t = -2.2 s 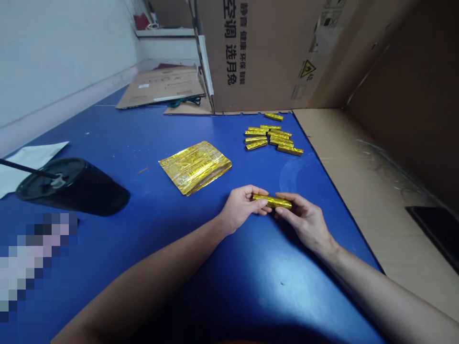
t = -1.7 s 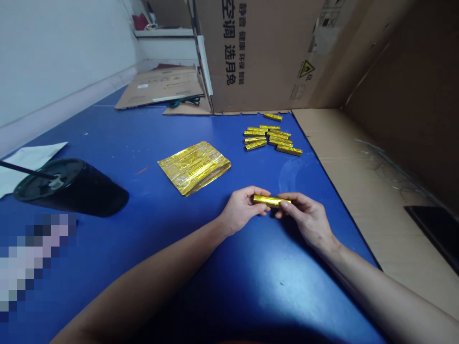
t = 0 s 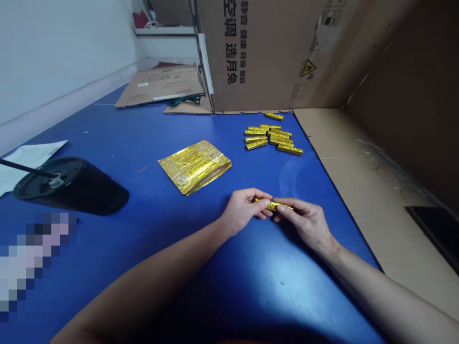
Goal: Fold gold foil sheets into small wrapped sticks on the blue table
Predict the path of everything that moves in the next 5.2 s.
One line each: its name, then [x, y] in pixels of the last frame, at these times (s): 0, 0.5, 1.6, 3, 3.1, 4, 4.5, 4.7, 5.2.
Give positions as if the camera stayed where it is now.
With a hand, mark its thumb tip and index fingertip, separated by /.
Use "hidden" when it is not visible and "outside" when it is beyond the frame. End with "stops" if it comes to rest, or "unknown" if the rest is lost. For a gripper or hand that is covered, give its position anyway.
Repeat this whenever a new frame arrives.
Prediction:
rolled gold foil stick: [274, 205] [275, 206] [270, 201] [275, 146] [275, 145] [269, 137] stops
left hand: [273, 202]/[272, 200] [275, 207]/[273, 201] [269, 194]/[266, 196] [260, 187]/[257, 191] [260, 187]/[257, 192] [258, 184]/[255, 193] stops
right hand: [278, 208]/[271, 201] [279, 208]/[275, 196] [281, 204]/[276, 199] [280, 147]/[282, 144] [280, 145]/[283, 140] [255, 184]/[252, 195] stops

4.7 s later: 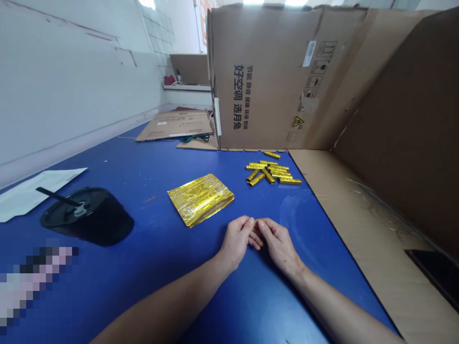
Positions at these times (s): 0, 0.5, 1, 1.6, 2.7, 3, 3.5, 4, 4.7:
gold foil sheet with paper backing: [200, 199] [200, 199] [200, 199] [200, 199] [200, 199] [200, 199] [200, 199] [201, 195] [256, 259]
right hand: [259, 222]/[254, 232] [259, 222]/[254, 232] [258, 222]/[253, 232] [258, 222]/[252, 230] [258, 222]/[251, 228] [257, 222]/[250, 227] [268, 212]/[261, 215] [267, 213]/[261, 217] [276, 211]/[270, 218]

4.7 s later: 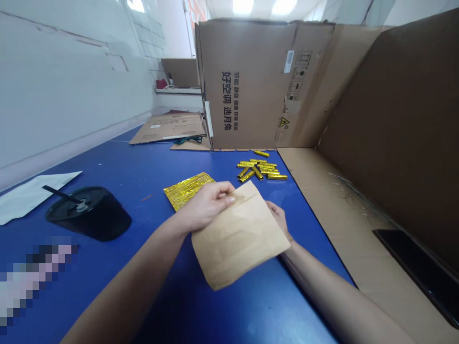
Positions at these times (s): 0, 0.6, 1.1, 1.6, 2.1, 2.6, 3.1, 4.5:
gold foil sheet with paper backing: [238, 235] [241, 236] [236, 231] [238, 221] [236, 220] [235, 214] [236, 219] [240, 223]
left hand: [238, 198]/[235, 203] [252, 264]/[254, 236] [249, 259]/[252, 233] [227, 219]/[229, 219] [226, 212]/[219, 203] [227, 213]/[227, 210] [228, 214]/[228, 209] [226, 211]/[222, 220]
right hand: [261, 201]/[257, 209] [262, 203]/[257, 202] [245, 222]/[240, 222] [257, 226]/[253, 227] [258, 225]/[254, 227] [263, 216]/[269, 198] [263, 215]/[265, 218] [265, 215]/[263, 223]

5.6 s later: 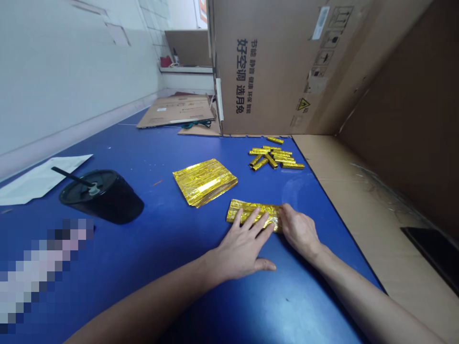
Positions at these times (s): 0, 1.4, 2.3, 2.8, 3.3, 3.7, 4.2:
left hand: [278, 271]/[274, 225] [280, 274]/[273, 229] [270, 259]/[257, 215] [289, 261]/[270, 210] [264, 254]/[254, 214] [267, 254]/[249, 214] unknown
right hand: [282, 213]/[279, 215] [283, 210]/[281, 208] [257, 232]/[261, 205] [260, 230]/[259, 205] [256, 232]/[260, 205] [257, 232]/[260, 205] [261, 230]/[256, 211]

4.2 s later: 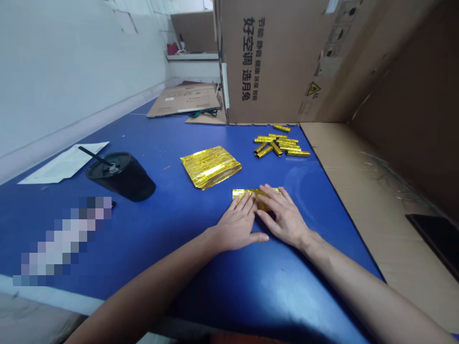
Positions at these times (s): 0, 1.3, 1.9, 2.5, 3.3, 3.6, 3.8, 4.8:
gold foil sheet with paper backing: [258, 201] [259, 196] [259, 194] [258, 199] [263, 206] [265, 205] [265, 209] [258, 213]
right hand: [261, 210]/[258, 194] [266, 205]/[258, 199] [268, 206]/[258, 197] [247, 231]/[246, 201] [245, 276]/[244, 225] [270, 255]/[262, 222] [285, 235]/[273, 214] [277, 217]/[270, 198]

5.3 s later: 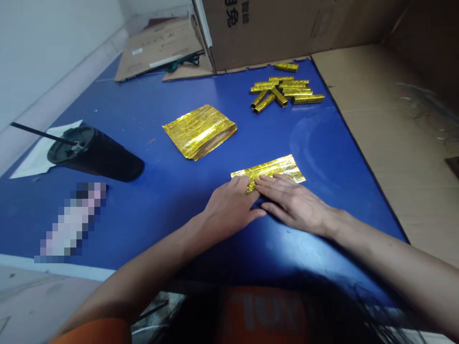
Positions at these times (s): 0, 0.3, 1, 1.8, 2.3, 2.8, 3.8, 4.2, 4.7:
left hand: [263, 210]/[259, 192] [262, 199]/[254, 185] [272, 209]/[260, 172] unknown
right hand: [269, 201]/[255, 185] [271, 193]/[261, 179] [271, 191]/[259, 178] [262, 209]/[258, 174] [289, 184]/[281, 161] [293, 161]/[290, 168] [269, 194]/[272, 163] [272, 191]/[274, 156] [265, 201]/[267, 166]

